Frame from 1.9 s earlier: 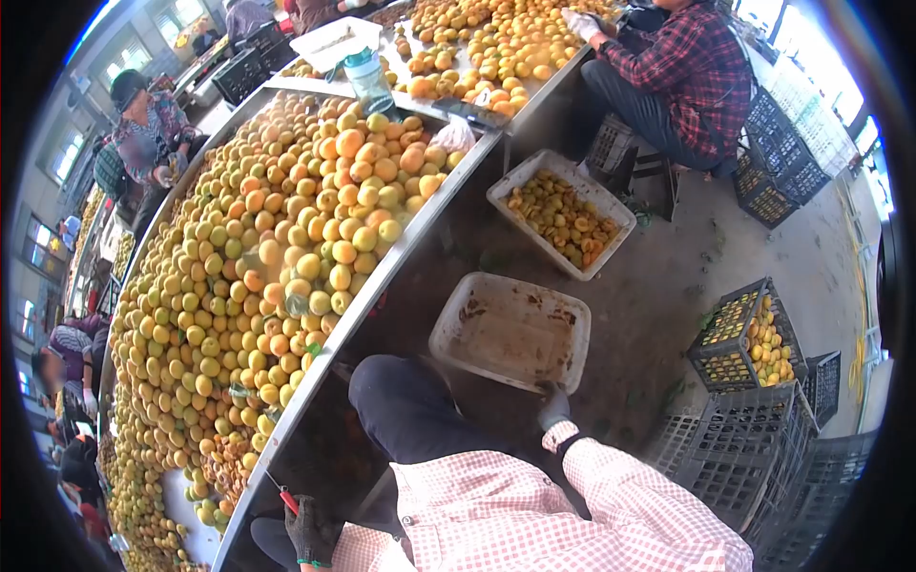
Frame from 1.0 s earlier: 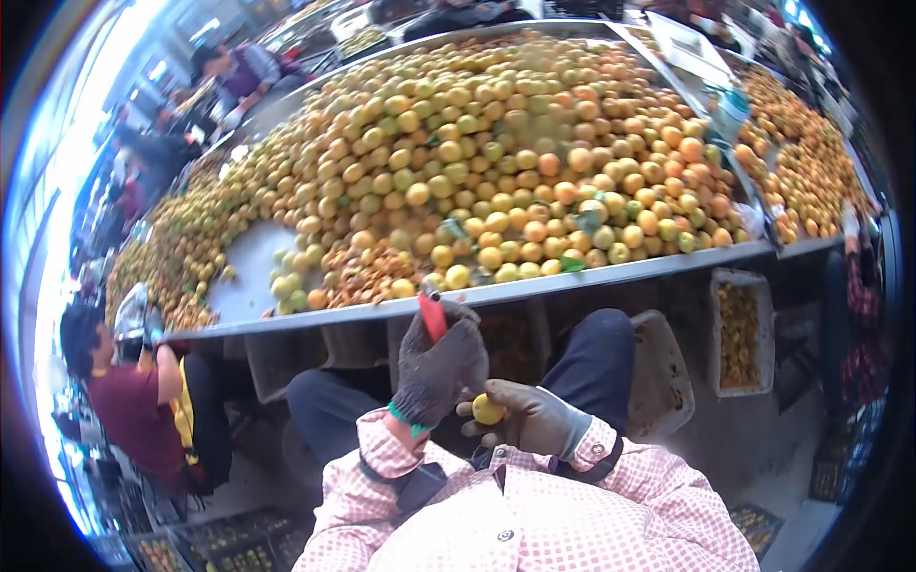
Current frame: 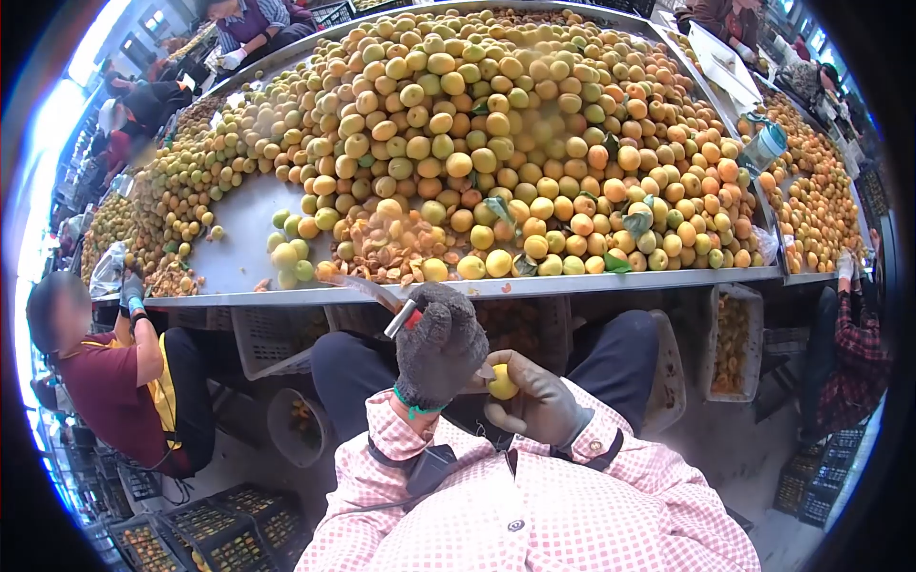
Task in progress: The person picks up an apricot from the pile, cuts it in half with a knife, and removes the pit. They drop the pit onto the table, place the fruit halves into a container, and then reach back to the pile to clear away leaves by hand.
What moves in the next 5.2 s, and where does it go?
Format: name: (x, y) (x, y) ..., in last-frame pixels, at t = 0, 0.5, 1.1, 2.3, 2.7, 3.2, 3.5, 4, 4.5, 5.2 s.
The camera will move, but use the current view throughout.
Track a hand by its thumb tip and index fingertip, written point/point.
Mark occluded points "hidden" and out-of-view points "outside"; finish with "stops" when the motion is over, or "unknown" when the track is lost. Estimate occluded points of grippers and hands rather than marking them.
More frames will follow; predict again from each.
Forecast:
red-handled curved knife: (399, 313) (451, 321) (477, 339) (483, 320) (494, 366) (487, 384) (485, 359) (492, 360) (480, 353) (487, 386)
yellow apricot: (502, 382) (514, 362) (543, 347) (536, 348) (550, 348) (531, 365) (519, 343) (525, 334) (553, 340) (530, 365)
left hand: (434, 316)/(451, 312) (495, 324)/(485, 312) (496, 376)/(492, 363) (506, 351)/(498, 322) (504, 389)/(493, 357) (480, 396)/(485, 363) (479, 369)/(480, 347) (497, 378)/(491, 357) (490, 385)/(493, 365) (482, 394)/(489, 371)
right hand: (517, 367)/(486, 364) (508, 361)/(500, 338) (545, 356)/(529, 327) (540, 358)/(526, 331) (544, 371)/(539, 322) (513, 390)/(517, 347) (499, 350)/(504, 321) (511, 337)/(514, 311) (528, 361)/(537, 319) (511, 388)/(513, 342)

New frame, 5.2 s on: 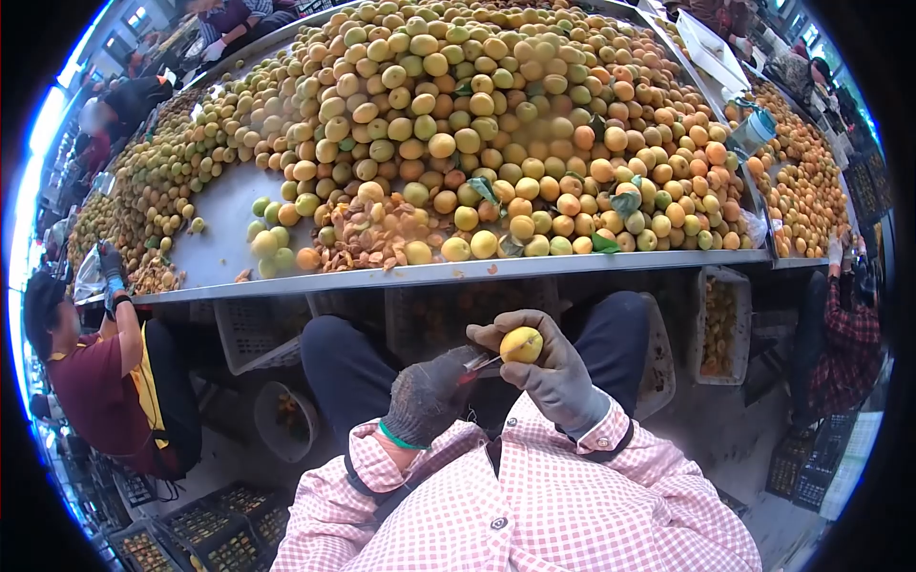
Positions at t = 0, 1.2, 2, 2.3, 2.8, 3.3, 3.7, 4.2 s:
red-handled curved knife: (477, 370) (471, 343) (498, 353) (474, 339) (467, 323) (444, 295) (402, 307) (395, 301)
yellow apricot: (521, 346) (515, 315) (516, 353) (516, 352) (516, 342) (526, 331) (477, 402) (480, 389)
left hand: (471, 379)/(478, 354) (467, 358)/(465, 344) (532, 389)/(520, 330) (522, 373)/(515, 328) (512, 343)/(516, 311) (472, 322)/(451, 287) (443, 325)/(466, 304) (426, 293)/(448, 285)
right hand: (502, 372)/(502, 323) (542, 304)/(506, 298) (504, 346)/(512, 324) (539, 327)/(522, 329) (535, 331)/(522, 330) (529, 310)/(515, 299) (471, 382)/(454, 392) (463, 398)/(462, 370)

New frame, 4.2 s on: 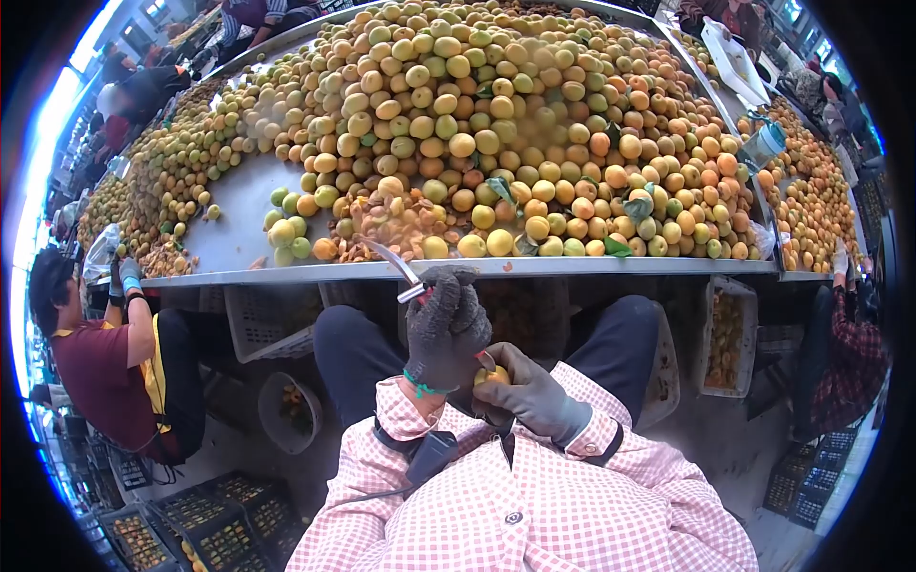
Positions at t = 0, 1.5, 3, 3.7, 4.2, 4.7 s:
red-handled curved knife: (415, 287) (415, 308) (368, 274) (291, 293) (302, 282) (349, 280)
yellow apricot: (492, 380) (501, 368) (458, 285) (412, 223) hidden hidden
yellow apricot: (389, 187) (389, 187) (389, 187) (389, 187) (389, 187) (413, 197)
left hand: (446, 281)/(467, 275) (460, 293)/(475, 291) (332, 221)/(343, 224) (298, 279)/(305, 286) (321, 274)/(328, 276) (380, 285)/(379, 278)
right hand: (475, 389)/(475, 362) (480, 370)/(486, 358) (461, 250)/(443, 269) (406, 193)/(396, 208) (402, 236)/(402, 221) (417, 180)/(398, 172)

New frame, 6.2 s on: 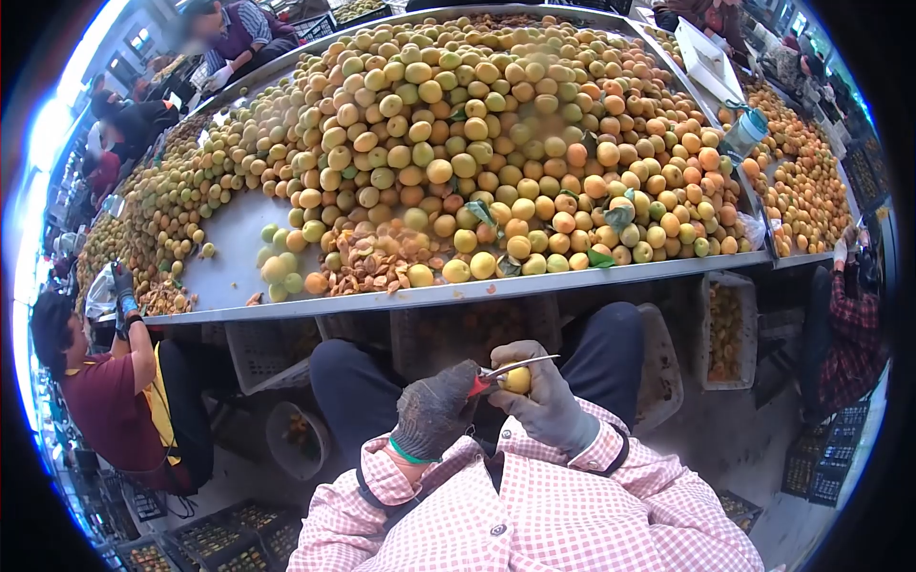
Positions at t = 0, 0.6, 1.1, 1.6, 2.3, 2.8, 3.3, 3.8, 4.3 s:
red-handled curved knife: (491, 378) (487, 360) (463, 330) (484, 400) (492, 365) (490, 400) (496, 378) (495, 378) (493, 396)
yellow apricot: (515, 379) (510, 359) (555, 346) (540, 377) (530, 347) (534, 381) (529, 360) (551, 364) (545, 374)
left hand: (479, 395)/(479, 367) (494, 395)/(476, 362) (483, 357)/(478, 333) (485, 414)/(491, 382) (500, 387)/(499, 354) (507, 402)/(507, 371) (509, 403)/(506, 379) (504, 397)/(501, 374) (498, 407)/(504, 382)
right hand: (490, 399)/(500, 360) (492, 377)/(491, 342) (544, 356)/(544, 321) (522, 405)/(523, 363) (506, 372)/(514, 330) (531, 406)/(514, 367) (505, 392)/(508, 343) (522, 386)/(538, 325) (522, 406)/(528, 357)

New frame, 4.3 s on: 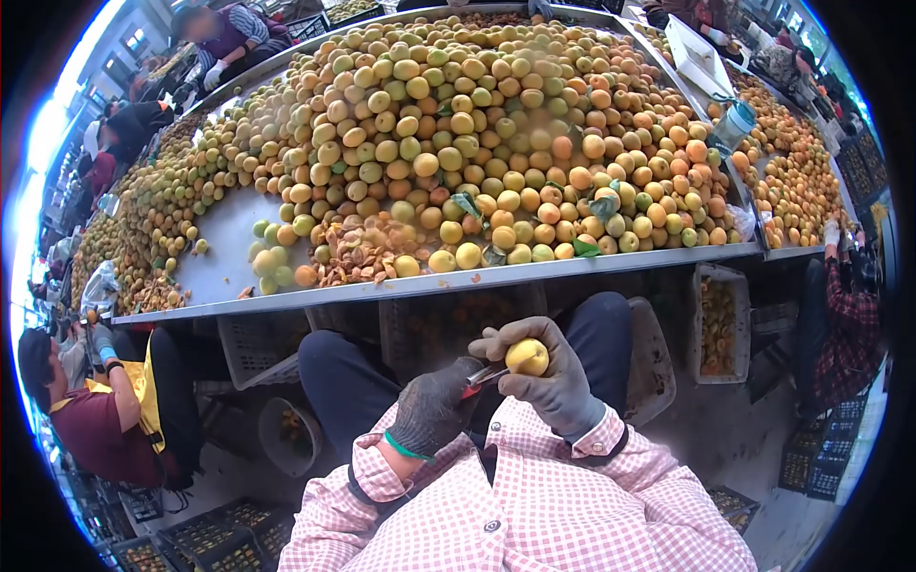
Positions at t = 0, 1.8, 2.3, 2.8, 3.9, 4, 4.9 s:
red-handled curved knife: (477, 382) (476, 343) (512, 378) (465, 320) (376, 301) (370, 294) (388, 314)
yellow apricot: (527, 357) (505, 352) (506, 381) (497, 355) (479, 391) (480, 392) (487, 389)
left hand: (482, 393)/(487, 367) (502, 366)/(474, 321) (516, 400)/(513, 332) (504, 333)/(505, 309) (401, 294)/(433, 283) (392, 294)/(424, 282) (425, 310)/(450, 307)
right hand: (501, 387)/(508, 338) (510, 328)/(492, 331) (480, 394)/(476, 367) (513, 330)/(508, 343) (467, 395)/(454, 381) (460, 406)/(458, 384) (465, 408)/(466, 380)

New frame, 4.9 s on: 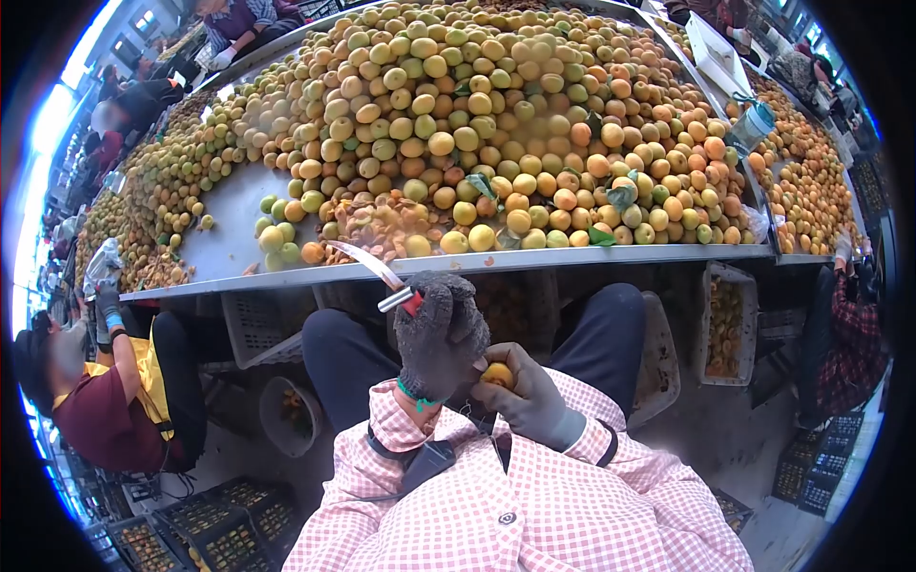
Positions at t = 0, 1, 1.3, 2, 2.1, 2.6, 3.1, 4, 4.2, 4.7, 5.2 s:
red-handled curved knife: (399, 293) (422, 310) (422, 289) (423, 312) (421, 295) (438, 301) (436, 303) (417, 277) (381, 283) (336, 310) (359, 301)
yellow apricot: (498, 376) (500, 378) (500, 371) (501, 389) (502, 383) (499, 396) (502, 388) (491, 361) (489, 349) hidden hidden
left hand: (439, 290)/(465, 289) (461, 323)/(484, 312) (448, 299)/(469, 303) (463, 327)/(473, 316) (462, 307)/(475, 304) (470, 306)/(482, 329) (473, 301)/(486, 309) (444, 270)/(459, 285) (411, 275)/(427, 290) (354, 304)/(363, 313) (379, 296)/(387, 308)
right hand: (474, 395)/(476, 366) (473, 390)/(480, 363) (479, 384)/(482, 361) (471, 398)/(487, 363) (473, 392)/(486, 361) (498, 380)/(484, 377) (494, 372)/(498, 357) (481, 371)/(486, 344) (481, 341)/(464, 333) (395, 263)/(396, 268) (455, 308)/(451, 293)

